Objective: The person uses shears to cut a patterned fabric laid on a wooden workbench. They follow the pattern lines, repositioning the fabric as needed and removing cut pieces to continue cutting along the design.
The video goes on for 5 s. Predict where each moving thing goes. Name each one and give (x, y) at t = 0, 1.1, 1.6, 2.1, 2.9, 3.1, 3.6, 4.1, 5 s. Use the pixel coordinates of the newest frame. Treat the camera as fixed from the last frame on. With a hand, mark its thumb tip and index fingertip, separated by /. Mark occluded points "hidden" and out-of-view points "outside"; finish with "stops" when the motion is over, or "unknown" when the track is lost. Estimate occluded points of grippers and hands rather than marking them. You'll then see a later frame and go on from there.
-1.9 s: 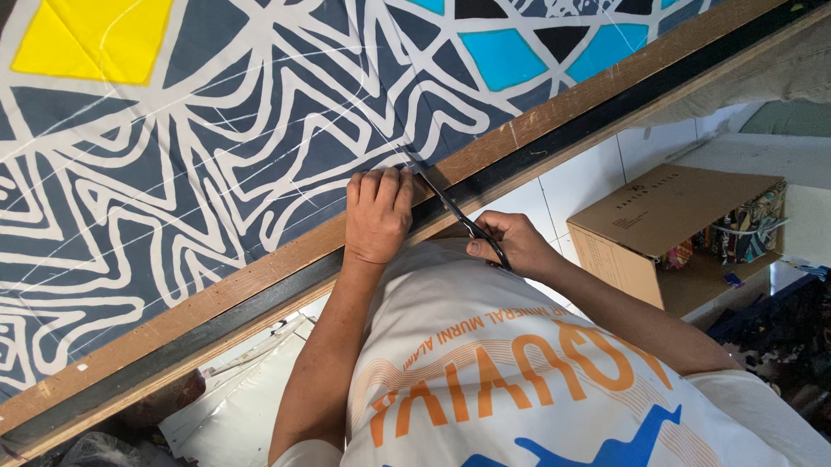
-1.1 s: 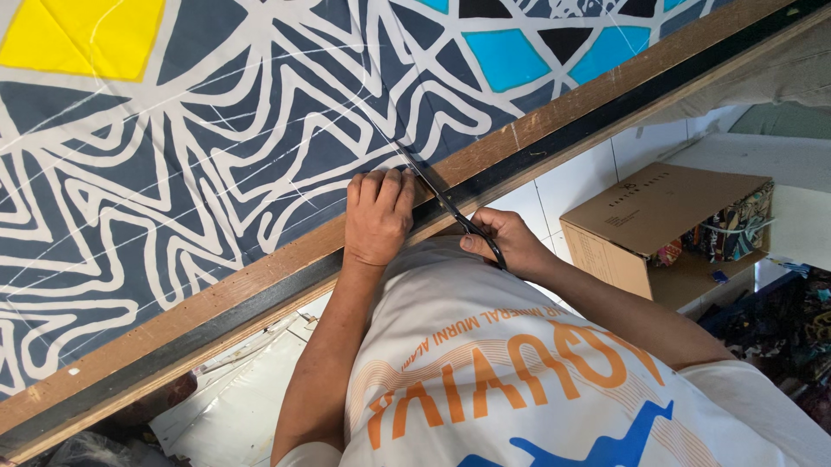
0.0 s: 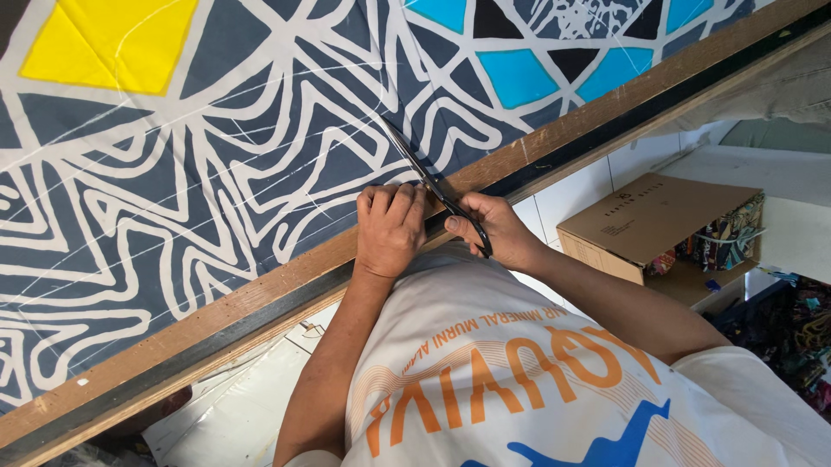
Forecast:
black metal shears: (438, 191) (443, 231) (464, 230) (463, 227) (408, 237) (399, 240) (346, 261) (299, 271) (206, 305)
left hand: (417, 210)/(422, 183) (385, 262)/(391, 249) (387, 253)/(394, 255) (397, 247)/(405, 247) (403, 239)/(413, 239) (403, 240)/(412, 239) (403, 239)/(413, 238) (409, 234)/(422, 243) (415, 231)/(428, 240)
right hand: (447, 222)/(455, 227) (463, 247)/(485, 235) (486, 259)/(502, 231) (489, 251)/(509, 232) (431, 257)/(452, 235) (424, 258)/(446, 239) (363, 279)/(387, 256) (315, 289)/(338, 267) (224, 318)/(254, 290)

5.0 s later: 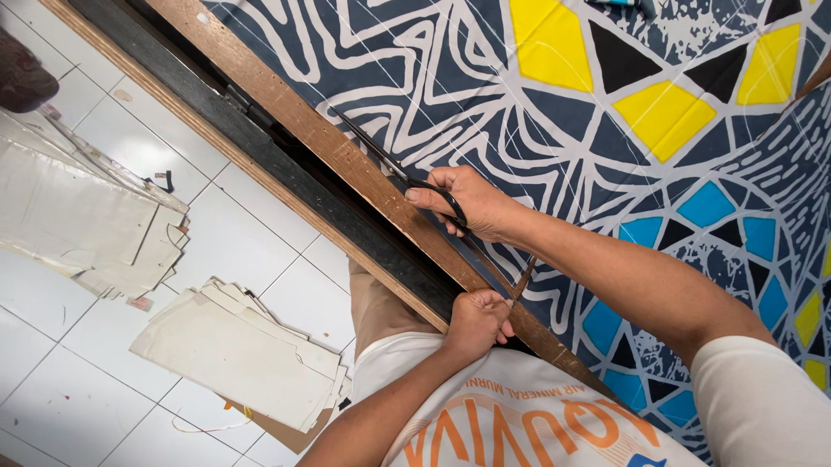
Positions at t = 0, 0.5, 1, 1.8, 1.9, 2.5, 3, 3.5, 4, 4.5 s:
black metal shears: (400, 174) (358, 153) (322, 125) (307, 110) (299, 113) (296, 124) (308, 202) (326, 227) (280, 185) (275, 174)
thin navy fabric strip: (478, 263) (471, 254) (466, 246) (443, 245) (433, 248) (295, 226) (252, 229) (292, 203) stops
left hand: (511, 302)/(513, 316) (516, 308)/(517, 321) (518, 321)/(521, 331) (514, 330)/(511, 338) (472, 332)/(476, 333) (221, 350)/(221, 349) (136, 198)/(134, 183) (278, 114)/(298, 92) (291, 129)/(309, 107) (278, 118)/(307, 110)
right hand: (407, 196)/(430, 209) (361, 171)/(387, 184) (328, 143)/(361, 156) (305, 125)/(335, 136) (297, 130)/(332, 141) (312, 147)/(344, 147) (327, 239)/(357, 225) (325, 249)/(321, 273) (260, 200)/(256, 210) (248, 185)/(245, 203)

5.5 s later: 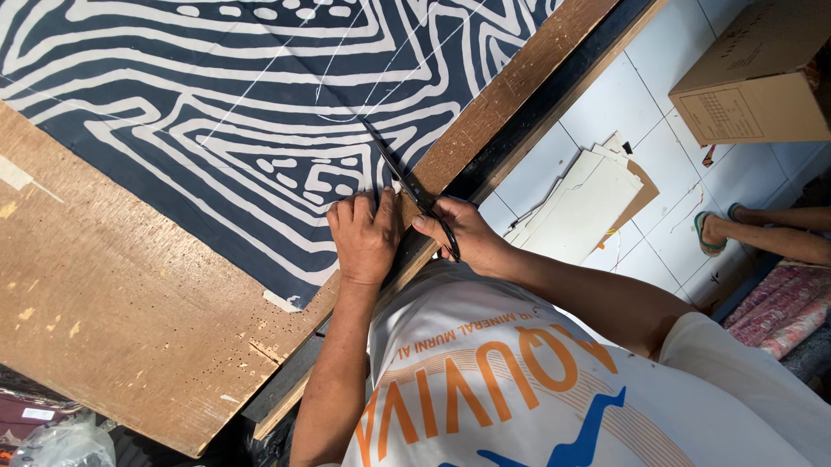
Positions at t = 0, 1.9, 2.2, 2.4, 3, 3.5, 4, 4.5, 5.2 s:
black metal shears: (415, 196) (644, 134) (655, 133) (643, 136) (670, 73) (662, 87) (677, 68) (667, 41) (647, 45)
right hand: (415, 222)/(426, 229) (632, 173)/(628, 174) (643, 170)/(638, 169) (636, 173)/(632, 170) (674, 120)/(682, 112) (694, 116)/(695, 110) (715, 83)/(727, 75) (714, 52)/(723, 30) (699, 58)/(713, 21)

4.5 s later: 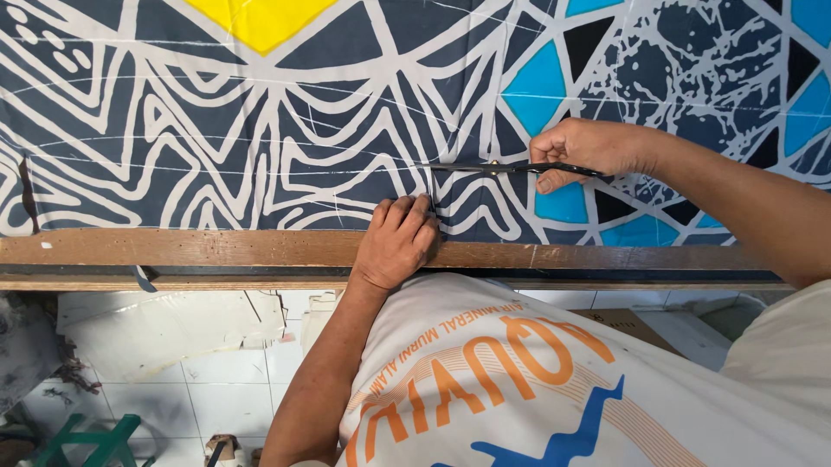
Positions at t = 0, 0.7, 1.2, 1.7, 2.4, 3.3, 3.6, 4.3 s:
black metal shears: (513, 167) (498, 161) (482, 169) (473, 180) (396, 182) (248, 178) (229, 179) (141, 159)
left hand: (432, 233)/(432, 221) (440, 231)/(438, 219) (447, 235)/(444, 220) (449, 232)/(456, 199) (450, 233)/(462, 201) (450, 235)/(458, 195) (450, 227)/(453, 193) (458, 228)/(457, 198)
right hand: (535, 194)/(549, 183) (524, 191)/(544, 171) (506, 200)/(530, 181) (494, 216)/(524, 193) (415, 213)/(446, 195) (260, 205)/(296, 192) (239, 204)/(275, 192) (153, 179)/(196, 172)

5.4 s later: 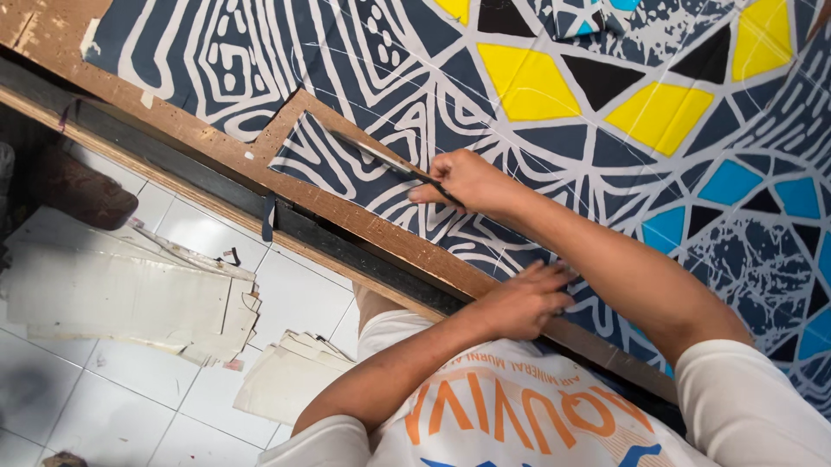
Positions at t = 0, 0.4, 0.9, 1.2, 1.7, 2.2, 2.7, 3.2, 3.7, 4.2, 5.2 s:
black metal shears: (405, 167) (614, 214) (599, 297) (646, 283) (645, 234) (574, 242) (612, 275) (586, 230) (514, 220) (500, 260) (590, 279)
navy and white patterned fabric piece: (396, 201) (451, 195) (446, 198) (463, 217) (423, 177) (321, 116) (451, 102) outside outside outside outside
left hand: (542, 308)/(567, 296) (487, 215)/(449, 211) (485, 228)/(453, 217) (481, 231)/(466, 234) (384, 165)/(378, 160) (327, 82)/(310, 87) (451, 93)/(423, 97) outside outside (369, 93)/(371, 46) (617, 231)/(628, 217)
right hand: (413, 192)/(437, 192) (604, 237)/(606, 250) (590, 317)/(587, 327) (635, 299)/(626, 303) (622, 250)/(615, 260) (558, 259)/(552, 268) (595, 285)/(585, 290) (569, 248)/(563, 257) (499, 247)/(498, 256) (498, 283)/(494, 295) (591, 291)/(568, 299)

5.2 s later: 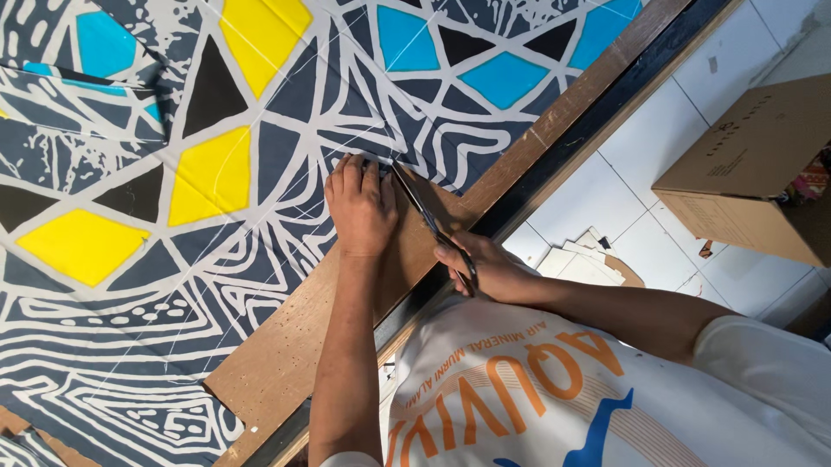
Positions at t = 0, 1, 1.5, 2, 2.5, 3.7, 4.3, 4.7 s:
black metal shears: (435, 230) (413, 195) (437, 188) (442, 175) (466, 178) (520, 97) (523, 98) (523, 114)
left hand: (388, 177)/(374, 159) (391, 169)/(383, 145) (391, 173)/(393, 145) (394, 173)/(396, 147) (410, 168)/(395, 139) (459, 172)/(467, 168) (466, 165)/(474, 162) (473, 164)/(478, 157)
right hand: (441, 247)/(450, 260) (410, 215)/(420, 234) (440, 207)/(448, 223) (447, 189)/(454, 206) (481, 186)/(492, 206) (562, 94)/(568, 62) (562, 91)/(572, 63) (564, 115)/(570, 88)

